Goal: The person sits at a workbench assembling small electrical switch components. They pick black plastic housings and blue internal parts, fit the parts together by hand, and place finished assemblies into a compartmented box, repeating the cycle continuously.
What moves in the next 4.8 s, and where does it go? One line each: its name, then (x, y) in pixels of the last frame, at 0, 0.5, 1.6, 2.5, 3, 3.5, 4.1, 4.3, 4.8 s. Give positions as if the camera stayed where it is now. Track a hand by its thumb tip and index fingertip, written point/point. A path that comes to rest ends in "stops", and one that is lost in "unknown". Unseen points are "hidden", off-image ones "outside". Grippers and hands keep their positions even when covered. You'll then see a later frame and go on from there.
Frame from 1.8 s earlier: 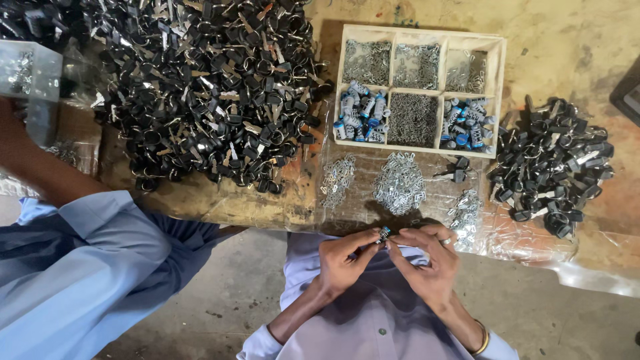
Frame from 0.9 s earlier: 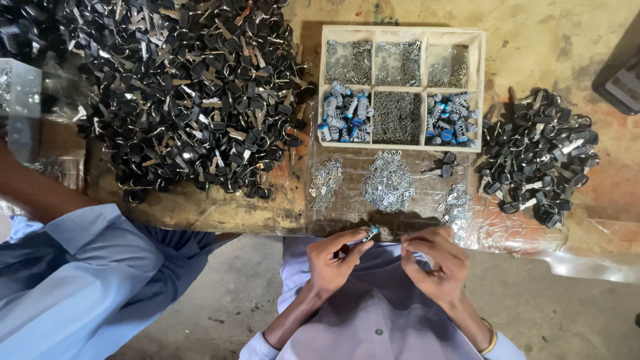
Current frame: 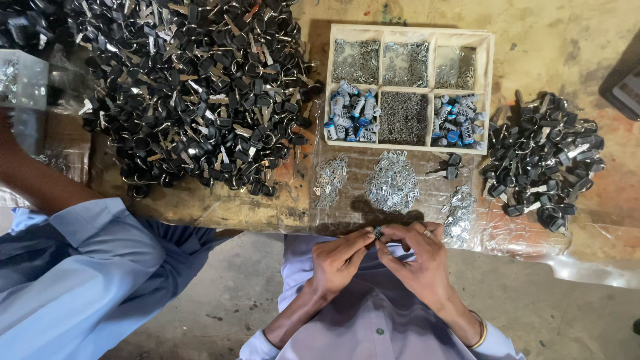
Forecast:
blue-capped metal lock cylinder: (377, 233) (358, 231) (371, 234) (368, 235) (368, 238) hidden hidden hidden hidden
black-headed keys on a ring: (449, 167) (449, 167) (449, 167) (436, 230) (400, 239) hidden hidden hidden hidden
left hand: (364, 243)/(369, 233) (356, 241)/(351, 229) (361, 244)/(361, 238) (369, 237)/(367, 227) (367, 244)/(362, 232) (378, 260)/(369, 238) (374, 186)/(369, 180) (391, 149)/(395, 136) (419, 112)/(444, 102)
right hand: (381, 248)/(386, 232) (377, 242)/(382, 223) (372, 248)/(378, 230) (440, 223)/(446, 215) (380, 243)/(381, 234) (518, 156)/(530, 141) (509, 173)/(528, 166) (507, 168)/(519, 160) (517, 180)/(521, 171)

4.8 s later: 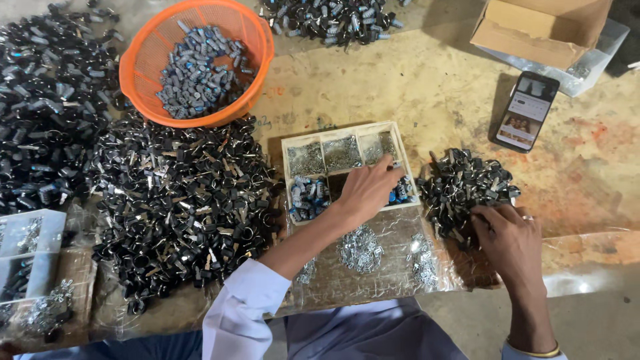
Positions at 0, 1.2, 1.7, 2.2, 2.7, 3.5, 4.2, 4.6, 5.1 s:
blue-capped metal lock cylinder: hidden (344, 191) (353, 192) (353, 198) (349, 206) (355, 200) (352, 206) (357, 201) (355, 200)
left hand: (376, 183)/(393, 171) (346, 199)/(342, 184) (353, 202)/(348, 187) (354, 208)/(346, 195) stops
right hand: (476, 219)/(476, 211) (411, 229)/(410, 214) (368, 206)/(368, 194) (367, 196)/(364, 189) (364, 205)/(355, 198) (371, 189)/(372, 183) (362, 204)/(355, 196) (369, 192)/(360, 181) (370, 189)/(368, 182)

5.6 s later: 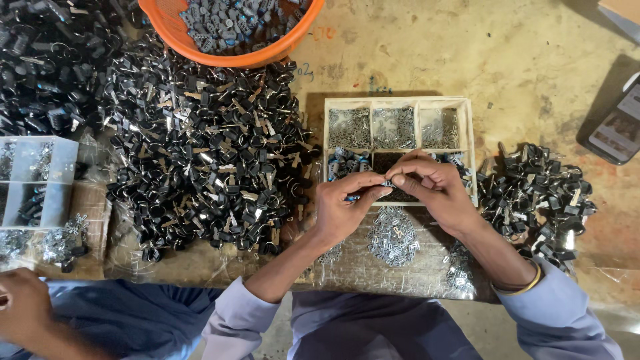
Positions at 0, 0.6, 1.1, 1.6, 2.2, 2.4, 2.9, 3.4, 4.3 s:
blue-capped metal lock cylinder: (386, 183) (389, 183) (393, 179) (393, 180) (391, 182) (390, 184) (392, 179) (383, 203) (369, 282)
left hand: (383, 189)/(381, 176) (383, 190)/(382, 180) (383, 188)/(381, 179) (384, 188)/(383, 179) (384, 191)/(382, 180) (385, 191)/(381, 181) (382, 188)/(382, 179) (374, 213)/(369, 201) (365, 293)/(361, 282)
right hand: (397, 184)/(390, 176) (401, 184)/(393, 176) (412, 171)/(403, 157) (413, 165)/(416, 160) (403, 180)/(396, 173) (406, 189)/(396, 176) (438, 200)/(436, 191) (443, 244)/(451, 231) (411, 301)/(407, 289)

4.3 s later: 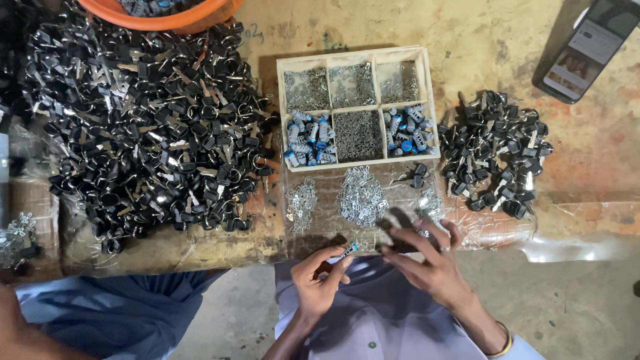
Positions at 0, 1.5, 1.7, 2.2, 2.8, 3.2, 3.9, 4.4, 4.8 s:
left hand: (346, 260)/(341, 251) (349, 256)/(345, 245) (351, 256)/(346, 244) (358, 262)/(355, 253) (345, 261)/(342, 251) (348, 258)/(342, 247) (351, 260)/(350, 250) stops
right hand: (390, 262)/(385, 251) (381, 266)/(378, 257) (381, 251)/(381, 244) (376, 260)/(372, 249) (398, 258)/(407, 230) (391, 260)/(385, 252) (367, 255)/(370, 245) (387, 260)/(383, 252) (368, 259)/(369, 248)

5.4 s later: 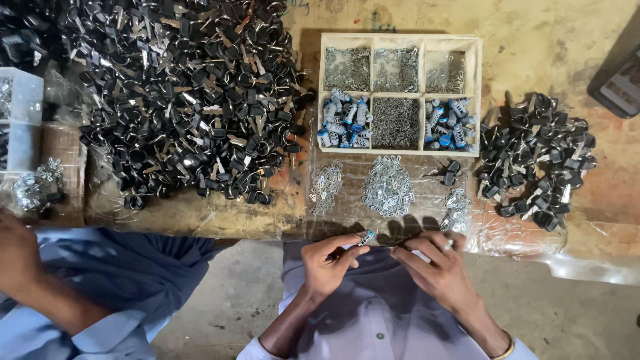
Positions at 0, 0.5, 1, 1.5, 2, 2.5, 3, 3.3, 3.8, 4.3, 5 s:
blue-capped metal lock cylinder: (366, 238) (368, 239) (371, 238) (366, 238) (365, 237) (367, 238) (379, 259) (365, 249) (368, 245) (369, 270) outside
black-headed keys on a ring: (449, 172) (449, 172) (449, 172) (449, 172) (449, 172) (449, 172) (449, 172) (446, 196) (403, 248) (399, 263) outside
left hand: (359, 247)/(357, 236) (362, 248)/(361, 236) (363, 250)/(363, 242) (359, 246)/(359, 235) (362, 245)/(359, 233) (366, 247)/(361, 235) (374, 268)/(375, 258) (356, 250)/(356, 243) (352, 244)/(353, 236) (360, 266)/(352, 256) (381, 218)/(380, 206)
right hand: (398, 263)/(394, 250) (380, 249)/(380, 239) (380, 255)/(380, 245) (393, 252)/(403, 222) (404, 254)/(402, 247) (380, 245)/(393, 230) (384, 260)/(386, 249) (429, 199)/(438, 189) (377, 246)/(380, 235) (371, 275)/(371, 266) (476, 159)/(485, 147)

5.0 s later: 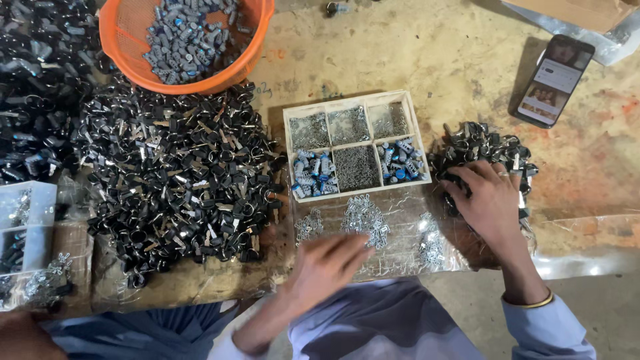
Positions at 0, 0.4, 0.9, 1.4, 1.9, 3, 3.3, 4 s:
blue-capped metal lock cylinder: hidden hidden (380, 148) (352, 176) (354, 173) (357, 177) stops
black-headed keys on a ring: hidden hidden (469, 211) (419, 205) hidden hidden hidden hidden
left hand: (372, 255)/(368, 243) (380, 155)/(372, 149) (388, 156)/(381, 149) (349, 184)/(351, 169) (353, 183)/(351, 166) (357, 188)/(350, 173) stops
right hand: (446, 184)/(451, 172) (457, 181)/(457, 175) (463, 207)/(471, 209) (416, 208)/(418, 198) (374, 180)/(375, 170) (367, 176)/(364, 167) (373, 178)/(362, 170) (374, 177)/(373, 167)

